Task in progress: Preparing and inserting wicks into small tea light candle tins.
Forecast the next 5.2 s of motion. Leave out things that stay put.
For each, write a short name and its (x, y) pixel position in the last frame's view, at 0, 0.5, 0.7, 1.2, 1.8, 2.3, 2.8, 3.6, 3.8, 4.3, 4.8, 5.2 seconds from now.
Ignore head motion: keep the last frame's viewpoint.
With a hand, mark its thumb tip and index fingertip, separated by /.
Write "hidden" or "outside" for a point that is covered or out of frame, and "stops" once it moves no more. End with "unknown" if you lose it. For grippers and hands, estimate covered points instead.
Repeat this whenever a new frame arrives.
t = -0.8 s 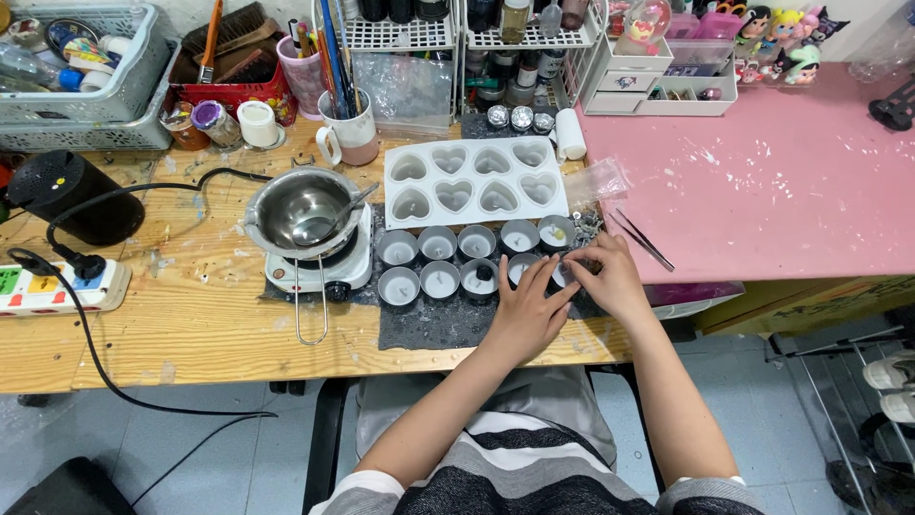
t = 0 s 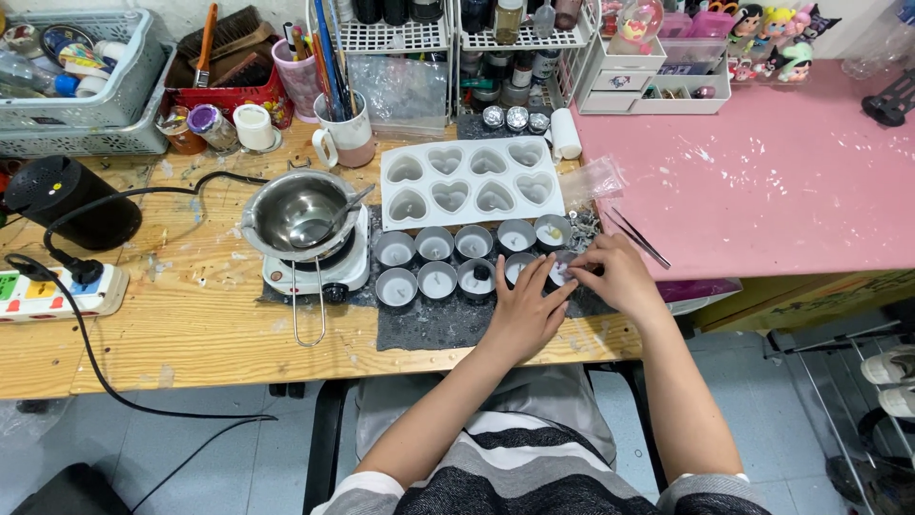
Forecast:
left hand: (563, 309)/(573, 283) (564, 308)/(573, 281) (563, 306)/(572, 277) (558, 306)/(562, 281) (451, 328)/(455, 317) (434, 324)/(428, 299) (436, 325)/(429, 301) (438, 325)/(431, 303) (438, 325)/(431, 302) (436, 323)/(426, 295) (435, 323)/(424, 296) (432, 330)/(429, 309)
right hand: (575, 273)/(577, 265) (582, 262)/(582, 253) (628, 260)/(630, 256) (607, 289)/(614, 279) (609, 292)/(616, 284) (579, 277)/(584, 261) (449, 292)/(442, 283) (449, 282)/(450, 280) (450, 282)/(450, 278) (565, 285)/(566, 289) (592, 281)/(600, 267) (586, 277)/(594, 257)

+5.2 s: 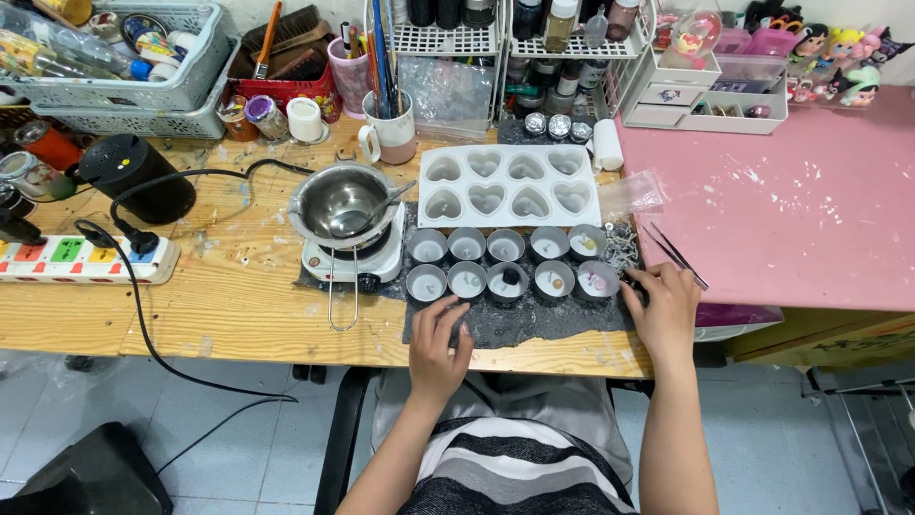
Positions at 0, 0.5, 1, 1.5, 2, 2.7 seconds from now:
small black bead: (626, 278) (609, 271) (439, 277) (425, 283) (425, 286) (434, 292)
left hand: (465, 328)/(464, 306) (469, 330)/(471, 318) (436, 317)/(430, 296) (434, 313)/(419, 288) (434, 314)/(419, 287) (440, 314)/(426, 286)
right hand: (623, 289)/(633, 269) (624, 275)/(624, 266) (448, 293)/(446, 282) (433, 294)/(431, 286) (437, 301)/(433, 291) (455, 306)/(439, 289)

